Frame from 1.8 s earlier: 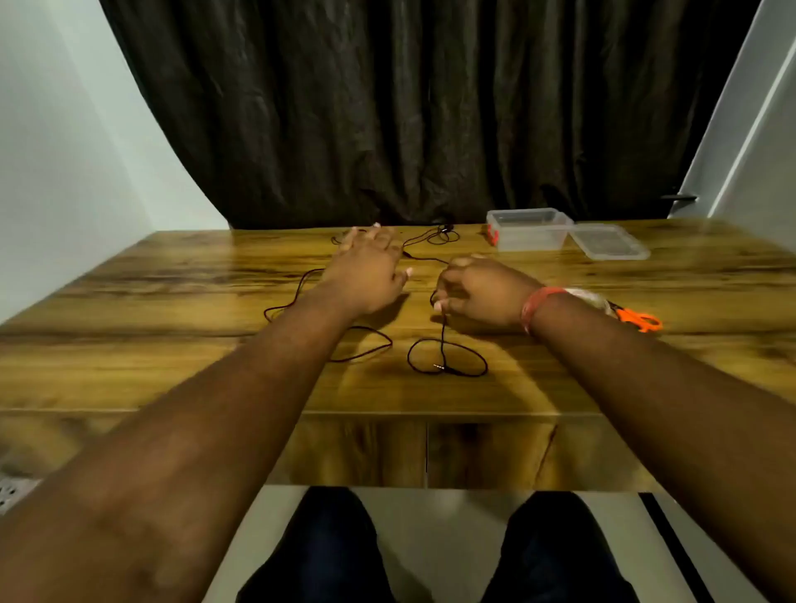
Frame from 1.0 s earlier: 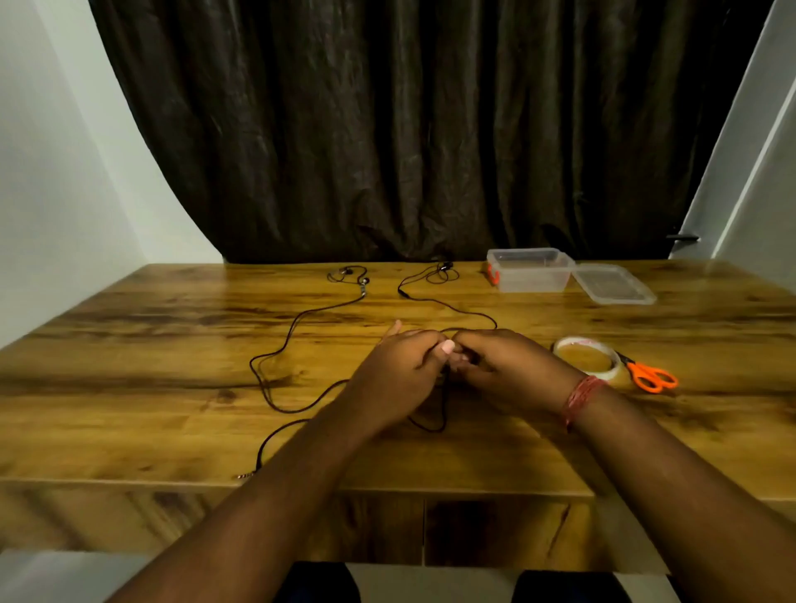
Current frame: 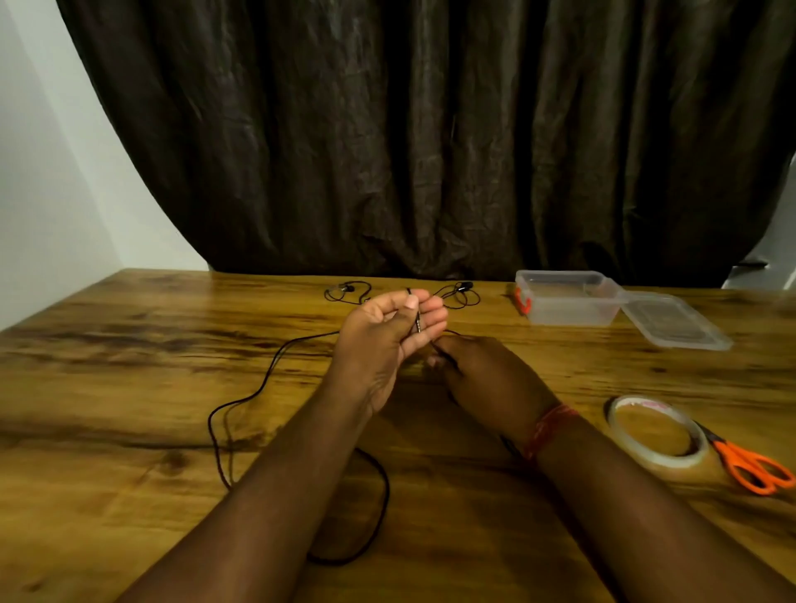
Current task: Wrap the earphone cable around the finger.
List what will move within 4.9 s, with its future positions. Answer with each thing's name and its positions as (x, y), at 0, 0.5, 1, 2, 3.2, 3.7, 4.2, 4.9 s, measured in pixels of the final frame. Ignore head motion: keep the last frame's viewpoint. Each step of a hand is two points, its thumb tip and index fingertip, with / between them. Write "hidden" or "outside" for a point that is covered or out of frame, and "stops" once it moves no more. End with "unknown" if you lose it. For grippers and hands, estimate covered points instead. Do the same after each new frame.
black wired earphones: (423, 329) (455, 347) (444, 336) (446, 335) (438, 330) (449, 343) (455, 354) (429, 332)
left hand: (412, 300)/(425, 296) (453, 332)/(471, 342) (437, 304)/(452, 298) (441, 311)/(458, 304) (428, 302)/(443, 294) (444, 325)/(457, 320) (455, 337)/(476, 345) (425, 308)/(440, 301)
right hand: (431, 356)/(426, 354) (473, 315)/(467, 316) (443, 357)/(437, 374) (448, 343)/(440, 346) (435, 358)/(436, 371) (455, 339)/(452, 337) (479, 320)/(475, 319) (443, 363)/(448, 370)

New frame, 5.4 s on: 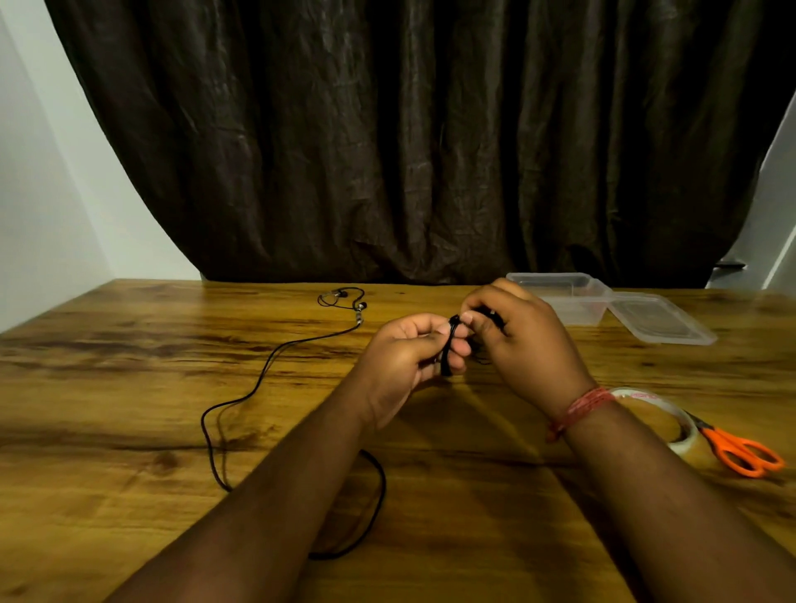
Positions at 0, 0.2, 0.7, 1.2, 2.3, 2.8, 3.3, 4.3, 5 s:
black wired earphones: (448, 347) (446, 338) (418, 320) (449, 345) (437, 338) (456, 341) (420, 321) (439, 345) (447, 343)
left hand: (446, 330)/(466, 336) (442, 321)/(463, 320) (406, 296)/(420, 286) (445, 330)/(462, 333) (434, 323)/(449, 323) (444, 327)/(459, 329) (404, 294)/(419, 288) (428, 335)/(451, 338) (438, 351)/(462, 332)
right hand: (467, 313)/(463, 315) (461, 315)/(447, 319) (423, 361)/(431, 370) (461, 316)/(458, 318) (444, 336)/(446, 340) (468, 307)/(462, 310) (430, 347)/(424, 354) (433, 357)/(435, 331) (440, 353)/(439, 322)

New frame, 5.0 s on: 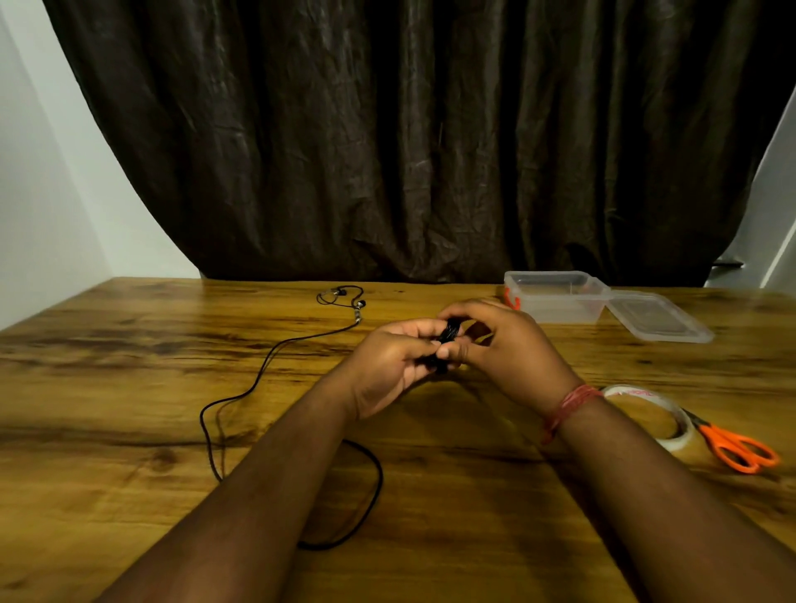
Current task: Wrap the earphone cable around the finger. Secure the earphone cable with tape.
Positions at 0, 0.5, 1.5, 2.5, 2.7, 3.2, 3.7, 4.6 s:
roll of clear tape: (647, 416) (647, 416) (647, 416) (647, 416) (647, 416) (632, 412) (530, 320) (475, 326)
left hand: (436, 349)/(461, 329) (439, 336)/(456, 331) (426, 319)/(442, 321) (425, 317)/(442, 323) (429, 317)/(444, 326) (439, 325)/(453, 331) (437, 337)/(466, 335) (455, 328)/(452, 314)
right hand: (438, 350)/(437, 319) (432, 347)/(438, 323) (449, 328)/(444, 315) (444, 329)/(438, 323) (447, 336)/(444, 329) (609, 442)/(629, 437) (523, 331)/(527, 331) (471, 345)/(471, 343)

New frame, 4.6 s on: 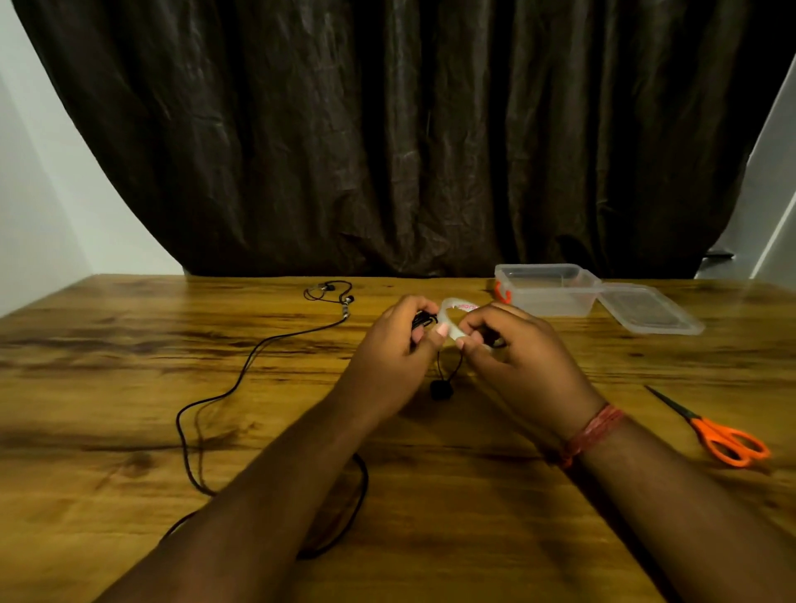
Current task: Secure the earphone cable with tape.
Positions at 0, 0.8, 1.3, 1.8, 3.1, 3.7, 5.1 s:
black wired earphones: (425, 323) (421, 325) (428, 327) (431, 331) (429, 333) (429, 335) (430, 350)
roll of clear tape: (463, 321) (463, 323) (467, 318) (468, 328) (470, 322) (479, 319) (482, 333)
left hand: (442, 322)/(440, 308) (445, 327)/(437, 318) (454, 329)/(449, 300) (459, 335)/(456, 310) (443, 331)/(447, 334) (456, 329)/(452, 321) (434, 320)/(447, 327)
right hand: (459, 340)/(459, 338) (458, 345)/(458, 340) (466, 337)/(462, 328) (466, 344)/(462, 333) (466, 333)/(465, 322) (460, 343)/(466, 320) (500, 303)/(486, 315)

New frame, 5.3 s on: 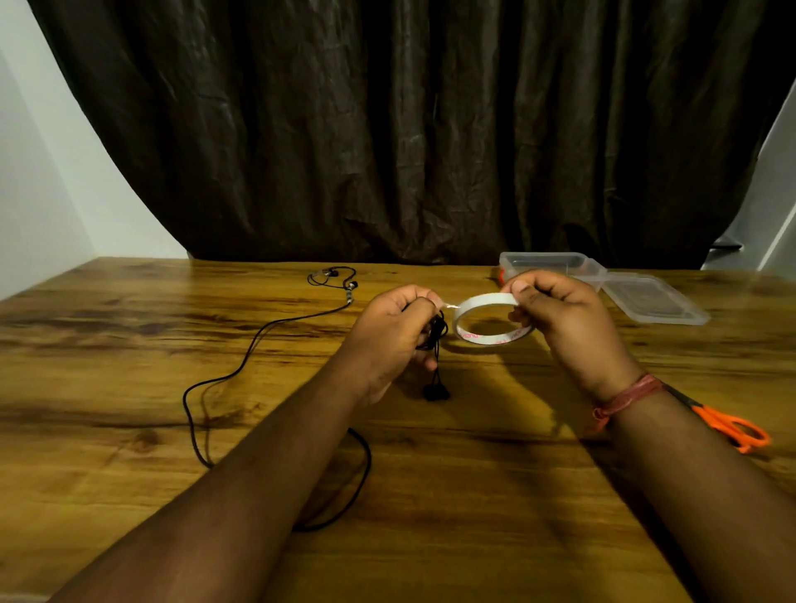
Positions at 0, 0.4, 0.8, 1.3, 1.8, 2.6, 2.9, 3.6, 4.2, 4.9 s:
left hand: (436, 304)/(449, 309) (438, 302)/(444, 309) (433, 298)/(439, 308) (455, 304)/(457, 299) (462, 314)/(460, 319) (462, 327)/(455, 318) (461, 324)/(458, 321) (454, 329)/(448, 327) (452, 320)/(441, 321) (458, 318)/(462, 323)
right hand: (512, 288)/(498, 295) (513, 291)/(499, 298) (510, 290)/(498, 302) (511, 287)/(498, 302) (503, 293)/(495, 303) (504, 292)/(497, 309) (505, 291)/(497, 309) (500, 299)/(495, 313) stops

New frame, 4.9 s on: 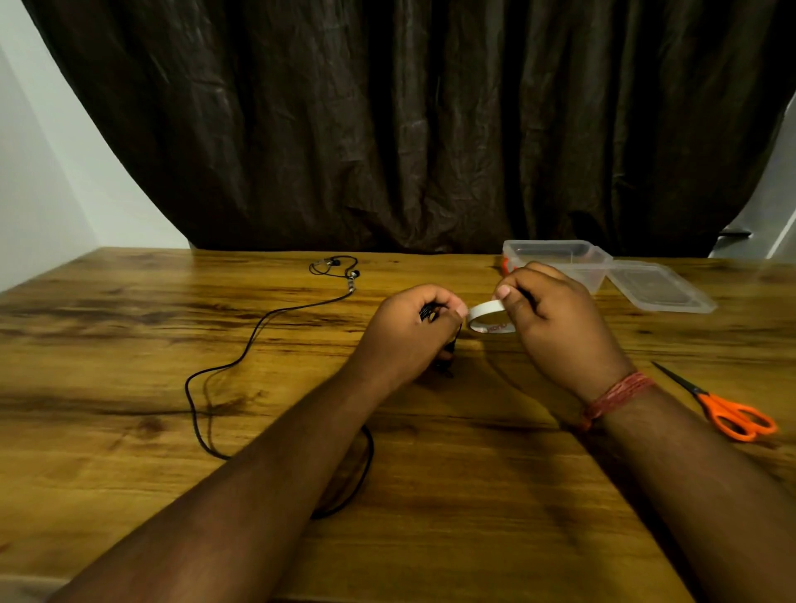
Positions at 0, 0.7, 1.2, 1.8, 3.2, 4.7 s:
black wired earphones: (435, 323) (432, 329) (417, 316) (406, 313) (412, 296) (423, 307)
roll of clear tape: (500, 317) (492, 311) (480, 305) (472, 305) (458, 334) (467, 351)
orange-handled scissors: (719, 407) (719, 407) (719, 407) (719, 407) hidden (606, 355)
left hand: (461, 306)/(465, 310) (436, 294)/(443, 301) (417, 280)/(430, 287) (403, 274)/(415, 277) (407, 269)/(418, 272) (425, 277)/(436, 280)
right hand: (500, 286)/(496, 297) (508, 280)/(499, 291) (505, 283)/(497, 295) (501, 287)/(492, 302) (594, 309)/(581, 300) (618, 389)/(598, 358)

